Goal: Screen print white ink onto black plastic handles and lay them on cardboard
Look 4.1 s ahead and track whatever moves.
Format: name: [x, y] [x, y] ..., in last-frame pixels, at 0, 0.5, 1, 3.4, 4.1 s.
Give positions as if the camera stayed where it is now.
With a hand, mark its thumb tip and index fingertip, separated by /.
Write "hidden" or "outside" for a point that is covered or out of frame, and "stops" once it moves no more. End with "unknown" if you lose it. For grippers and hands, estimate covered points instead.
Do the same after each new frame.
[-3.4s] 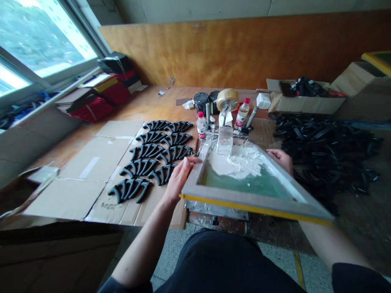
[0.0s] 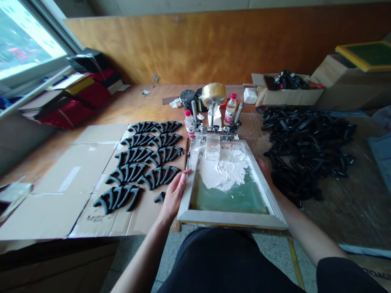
ink-covered squeegee: [213, 147] [211, 171] [215, 187] [213, 149] [221, 186]
left hand: [186, 176]/[190, 171] [195, 186]/[193, 178] [195, 185]/[193, 179] [185, 178]/[190, 173] [195, 187]/[192, 179]
right hand: [250, 158]/[248, 159] [215, 174]/[215, 175] [219, 185]/[216, 187] [247, 163]/[242, 159] [225, 184]/[222, 187]

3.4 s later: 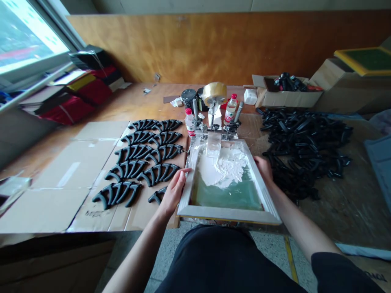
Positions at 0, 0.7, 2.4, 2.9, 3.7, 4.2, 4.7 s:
aluminium screen printing frame: [225, 178] [221, 178] [239, 134] [239, 134] [221, 177] stops
ink-covered squeegee: [213, 146] [220, 182] [214, 120] [214, 120] [211, 155] [212, 177] [214, 118]
left hand: [185, 173]/[190, 170] [195, 184]/[192, 176] [155, 203]/[156, 210] [169, 163]/[171, 169] [195, 184]/[192, 175] [195, 184]/[192, 177] [187, 173]/[191, 168]
right hand: [245, 161]/[240, 158] [224, 181]/[220, 184] [259, 173]/[251, 173] [214, 179]/[209, 177] [211, 161]/[210, 154] [219, 180]/[215, 182] [227, 140]/[225, 129]

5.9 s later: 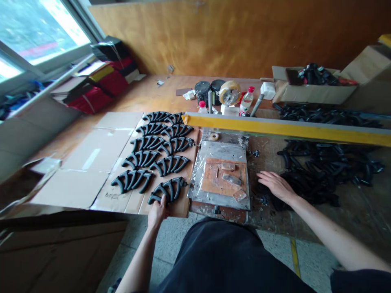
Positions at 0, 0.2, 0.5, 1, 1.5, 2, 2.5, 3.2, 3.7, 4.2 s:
aluminium screen printing frame: [263, 128] [263, 128] [263, 128] [238, 172] [231, 173] [232, 174] [242, 166] [238, 122] stops
ink-covered squeegee: [229, 112] [229, 112] [229, 112] [229, 112] [223, 165] [227, 180] [231, 133] hidden hidden hidden
black plastic handle: hidden [239, 173] [221, 173] hidden hidden hidden hidden [187, 183] [147, 203] [147, 189]
right hand: [266, 183]/[258, 182] [251, 175]/[242, 169] [227, 175]/[222, 171] unknown

